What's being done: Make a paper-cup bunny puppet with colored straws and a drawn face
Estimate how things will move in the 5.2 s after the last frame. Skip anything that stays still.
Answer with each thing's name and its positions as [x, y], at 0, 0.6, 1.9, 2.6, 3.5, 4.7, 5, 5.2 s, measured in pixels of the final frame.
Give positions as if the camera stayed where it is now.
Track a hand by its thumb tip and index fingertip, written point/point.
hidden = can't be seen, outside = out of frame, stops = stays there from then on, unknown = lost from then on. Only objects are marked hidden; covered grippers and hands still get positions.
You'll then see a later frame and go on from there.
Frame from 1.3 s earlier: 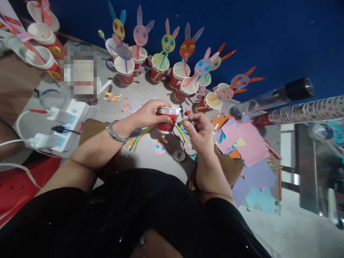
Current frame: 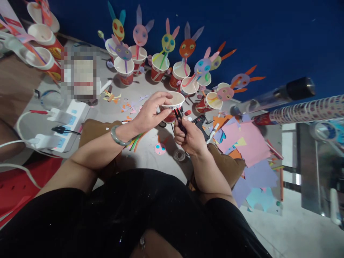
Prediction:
right hand: [181, 112]/[176, 124] [182, 114]/[178, 125] [176, 120]/[180, 125] stops

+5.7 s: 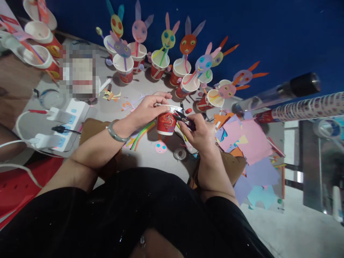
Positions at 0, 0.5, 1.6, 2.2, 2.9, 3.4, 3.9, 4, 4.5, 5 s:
red paper cup: [167, 120] [166, 123] [164, 127] [164, 128] [163, 128] [166, 128] [166, 132] [166, 130] [171, 122] [171, 126]
small dark thread snips: [184, 120] [186, 121] [182, 122] [180, 123] [180, 124] [189, 129] [182, 129] [186, 128] [195, 130] [190, 122]
left hand: [169, 109]/[168, 111] [168, 113]/[168, 114] [171, 116]/[168, 120] [171, 118]/[167, 120] [171, 119]/[167, 121] [175, 118]/[169, 121] [175, 123]/[171, 125] [175, 121]/[171, 123] [178, 111]/[173, 115] [177, 116]/[174, 117]
right hand: [179, 122]/[184, 121] [181, 124]/[186, 122] [179, 127]/[182, 124] [178, 126]/[182, 126] [178, 127]/[181, 128] [178, 131]/[188, 125] [178, 129]/[176, 126] [177, 128]/[178, 129] [179, 128]/[187, 133] [177, 122]/[181, 112]

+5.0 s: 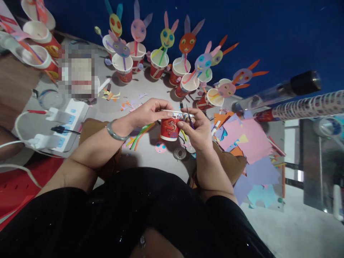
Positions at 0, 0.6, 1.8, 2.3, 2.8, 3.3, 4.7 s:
red paper cup: [170, 125] [171, 118] [173, 105] [173, 105] [173, 105] [173, 106] [168, 118]
small dark thread snips: [190, 122] [190, 116] [178, 119] [178, 119] [178, 119] [179, 119] [185, 118]
left hand: [177, 115]/[174, 116] [174, 110]/[171, 110] [174, 104]/[168, 105] [173, 105]/[169, 106] [173, 105]/[170, 106] [172, 106]/[171, 107] [172, 107]/[168, 110]
right hand: [176, 121]/[180, 111] [190, 116]/[187, 119] [180, 114]/[173, 123] [179, 114]/[174, 124] [179, 114]/[176, 125] [180, 114]/[176, 125] [179, 122]/[184, 121]

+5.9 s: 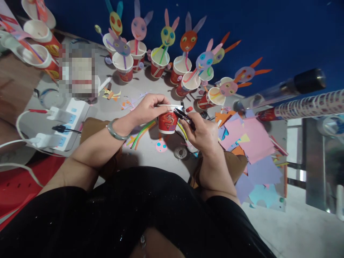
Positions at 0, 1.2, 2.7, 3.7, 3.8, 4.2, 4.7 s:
red paper cup: [168, 120] [169, 123] [167, 126] [167, 128] [167, 128] [166, 128] [169, 128]
left hand: [174, 108]/[167, 110] [173, 112]/[167, 114] [171, 116]/[167, 117] stops
right hand: [180, 121]/[183, 118] [180, 123]/[182, 123] [180, 126]/[182, 123] [182, 127]/[181, 125] [181, 127]/[181, 125] [181, 127]/[181, 126] [183, 127]/[184, 125]

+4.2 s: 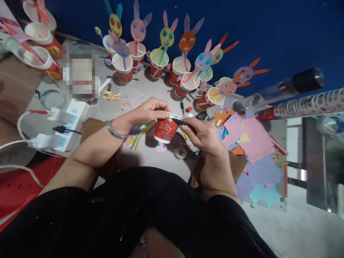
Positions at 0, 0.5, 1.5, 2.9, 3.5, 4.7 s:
small dark thread snips: [180, 122] [183, 124] [182, 123] [178, 123] [181, 123] [202, 132]
left hand: [171, 117]/[167, 119] [170, 117]/[167, 119] [167, 114]/[161, 119] [168, 115]/[160, 120] [170, 114]/[160, 120] [176, 116]/[165, 120]
right hand: [180, 127]/[181, 126] [182, 127]/[183, 125] [180, 126]/[184, 125] [179, 128]/[181, 128] [182, 129]/[181, 128] [187, 135]/[186, 136]

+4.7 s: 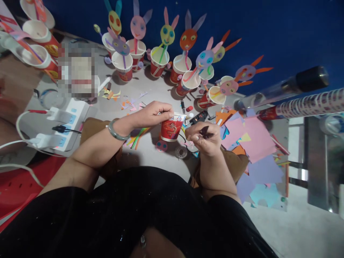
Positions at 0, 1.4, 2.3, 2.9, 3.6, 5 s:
red paper cup: [171, 128] [168, 121] [178, 110] [176, 116] [176, 116] [173, 115]
small dark thread snips: [203, 132] [193, 121] [207, 115] [202, 118] [203, 116] [187, 115]
left hand: [176, 116]/[165, 120] [170, 108]/[174, 109] [181, 115]/[178, 99] [180, 123]/[180, 110] [178, 123]/[181, 108] [174, 109]/[174, 106]
right hand: [187, 135]/[186, 136] [178, 121]/[182, 120] [193, 115]/[196, 101] [187, 116]/[187, 115] [189, 117]/[190, 114] [182, 118]/[185, 120]

